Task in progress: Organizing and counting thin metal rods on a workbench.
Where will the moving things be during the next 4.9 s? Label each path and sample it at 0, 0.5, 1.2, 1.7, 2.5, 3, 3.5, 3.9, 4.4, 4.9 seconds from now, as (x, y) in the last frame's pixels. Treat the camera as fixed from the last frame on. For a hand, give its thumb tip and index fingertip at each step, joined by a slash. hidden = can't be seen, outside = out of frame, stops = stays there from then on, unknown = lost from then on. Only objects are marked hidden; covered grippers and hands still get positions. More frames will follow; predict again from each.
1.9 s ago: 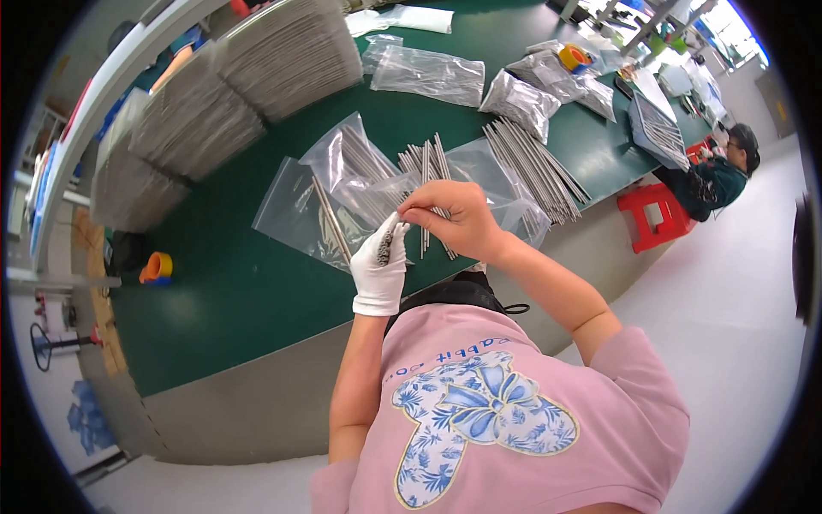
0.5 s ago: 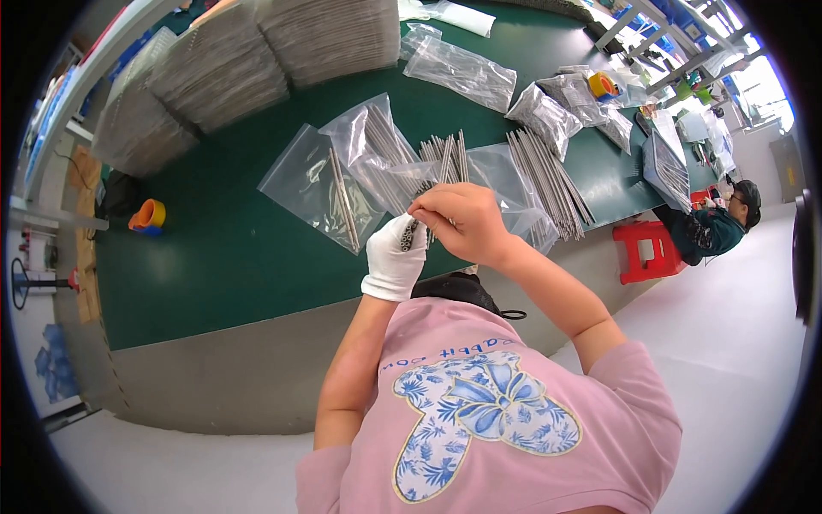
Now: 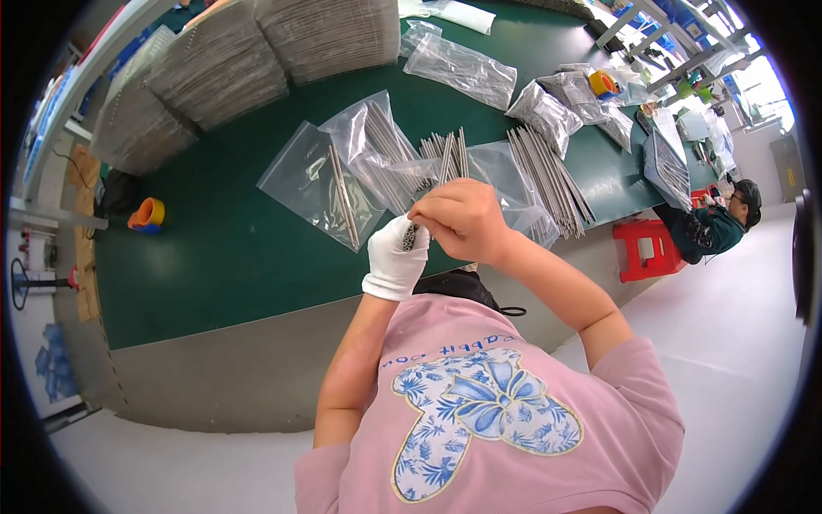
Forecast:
small bundle of thin metal rods: (410, 236) (407, 233) (394, 232) (392, 235) (404, 225) (407, 224) (406, 222) (410, 221) (412, 224) (414, 216)
single thin metal rod: hidden (415, 220) (468, 163) (453, 206) hidden hidden hidden hidden hidden hidden
left hand: (423, 222)/(421, 217) (426, 222)/(421, 211) (409, 208)/(409, 228) (410, 213)/(412, 215) (425, 217)/(424, 204) (427, 221)/(426, 211) (426, 218)/(425, 209) (430, 220)/(428, 210) (431, 220)/(431, 205) (434, 216)/(435, 201)
right hand: (419, 218)/(418, 215) (426, 224)/(419, 214) (484, 150)/(482, 143) (457, 242)/(453, 236) (436, 207)/(430, 199) (424, 209)/(420, 205) (427, 210)/(423, 207) (426, 204)/(421, 202) (428, 212)/(429, 210) (433, 195)/(434, 190)

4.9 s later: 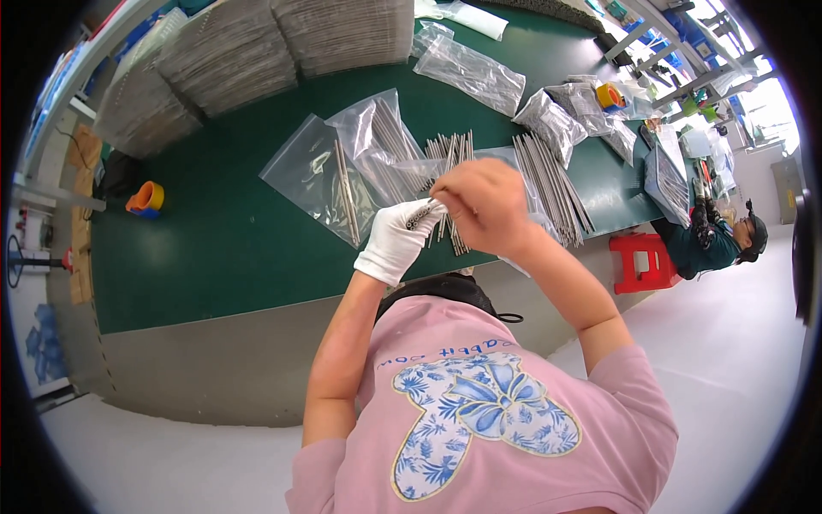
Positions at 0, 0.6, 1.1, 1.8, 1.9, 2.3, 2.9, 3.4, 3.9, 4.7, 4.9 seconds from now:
small bundle of thin metal rods: (416, 218) (432, 221) (407, 215) (380, 226) (382, 226) (390, 215) (400, 219) (401, 219) (401, 221) (378, 229) (377, 225)
single thin metal rod: (428, 206) (445, 219) (520, 200) (573, 187) (582, 201) (582, 201) hidden hidden hidden hidden hidden
single thin metal rod: hidden hidden hidden hidden hidden hidden hidden (415, 208) (422, 203) (529, 152) (586, 152)
left hand: (436, 219)/(438, 204) (442, 222)/(444, 217) (428, 212)/(429, 203) (397, 213)/(400, 204) (399, 210)/(400, 202) (408, 205)/(409, 194) (422, 210)/(419, 199) (422, 210)/(420, 207) (425, 212)/(423, 201) (380, 201)/(380, 186) (368, 202)/(370, 190)
right hand: (438, 199)/(440, 194) (445, 220)/(448, 215) (706, 111)/(709, 99) (580, 209)/(579, 211) (562, 224)/(560, 227) (544, 193)/(543, 188) (421, 190)/(418, 184) (420, 202)/(422, 199) (425, 191)/(425, 185) (575, 134)/(572, 133) (615, 161)/(612, 161)

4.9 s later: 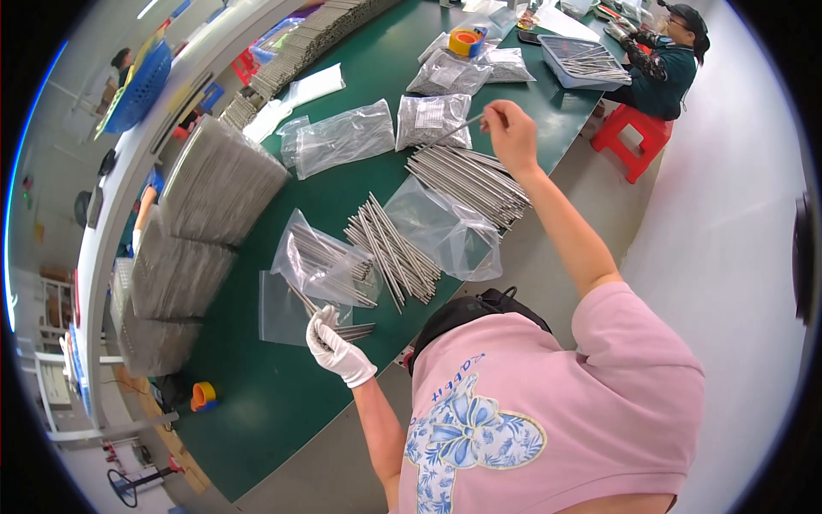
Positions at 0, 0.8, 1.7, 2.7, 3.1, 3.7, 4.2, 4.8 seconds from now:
small bundle of thin metal rods: (338, 334) (340, 336) (335, 344) (344, 323) stops
left hand: (318, 325)/(316, 313) (312, 329)/(314, 324) (335, 319)/(329, 308) (349, 311)/(338, 302) stops
right hand: (487, 111)/(486, 112) (527, 66)/(509, 63) (329, 214)/(329, 231) (317, 308)/(307, 315) (319, 308)/(309, 315) (325, 316)/(321, 317) stops

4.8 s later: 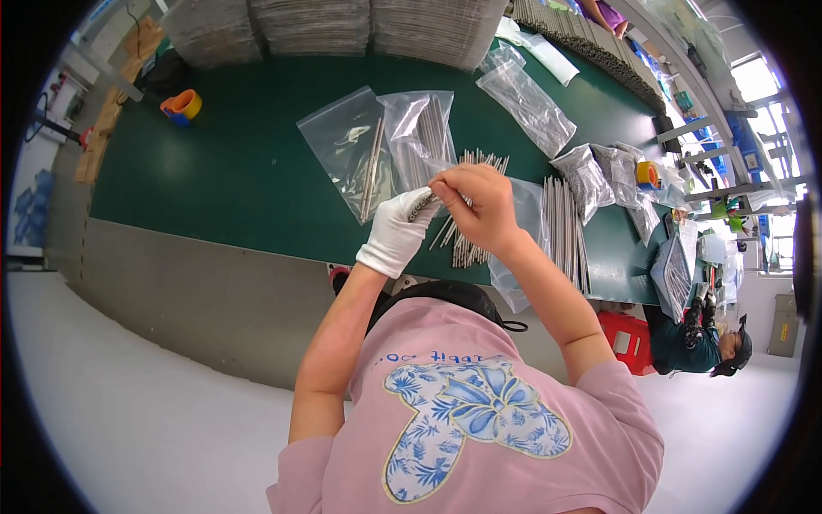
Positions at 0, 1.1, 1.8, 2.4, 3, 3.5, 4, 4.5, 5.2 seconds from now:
right hand: (438, 186)/(438, 186) (438, 189)/(441, 190) (433, 191)/(437, 192) (442, 179)/(446, 180) (432, 188)/(435, 188) (432, 194)/(435, 195) (428, 198)/(432, 198) (426, 208)/(429, 209) (426, 200)/(429, 201)

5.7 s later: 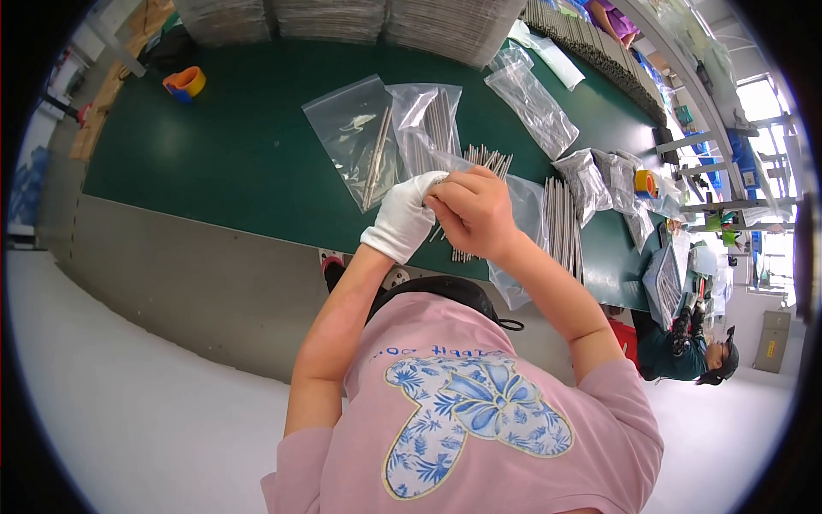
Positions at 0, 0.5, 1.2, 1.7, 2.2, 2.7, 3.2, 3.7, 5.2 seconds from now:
small bundle of thin metal rods: (425, 200) (429, 194) (429, 195) (429, 195) (422, 200) (392, 195) (392, 194) (541, 238) (551, 252)
single thin metal rod: hidden hidden hidden hidden (437, 193) (522, 188) (472, 214) hidden hidden
left hand: (443, 194)/(452, 182) (445, 193)/(446, 183) (446, 195)/(446, 184) (445, 196)/(447, 183) (441, 200)/(444, 183) (406, 177)/(406, 190) (412, 175)/(404, 199) (546, 250)/(535, 238) (542, 274)/(555, 263)
right hand: (433, 200)/(438, 199) (454, 175)/(459, 177) (455, 174)/(457, 177) (449, 181)/(451, 184) (451, 196)/(450, 191) (548, 175)/(552, 172) (462, 251)/(463, 244) (513, 343)/(516, 341) (384, 445)/(382, 444)

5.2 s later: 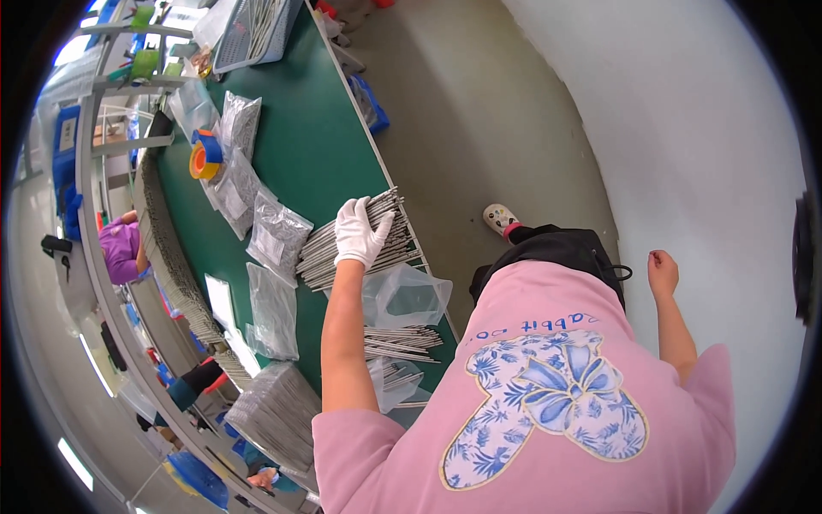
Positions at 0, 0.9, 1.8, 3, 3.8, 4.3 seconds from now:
large bundle of thin metal rods: (396, 343) (396, 343) (380, 337) (377, 425) (398, 407) (400, 399)
left hand: (388, 213)/(365, 197) (416, 349)/(406, 330) (414, 327)/(413, 320) (370, 407)/(357, 419) (388, 375)/(394, 385) (394, 368)/(396, 377)
right hand: (652, 254)/(652, 253) (586, 141)/(581, 139) (632, 222)/(629, 219) (568, 156)/(564, 151) (542, 135)/(536, 132) (538, 142)/(535, 140)

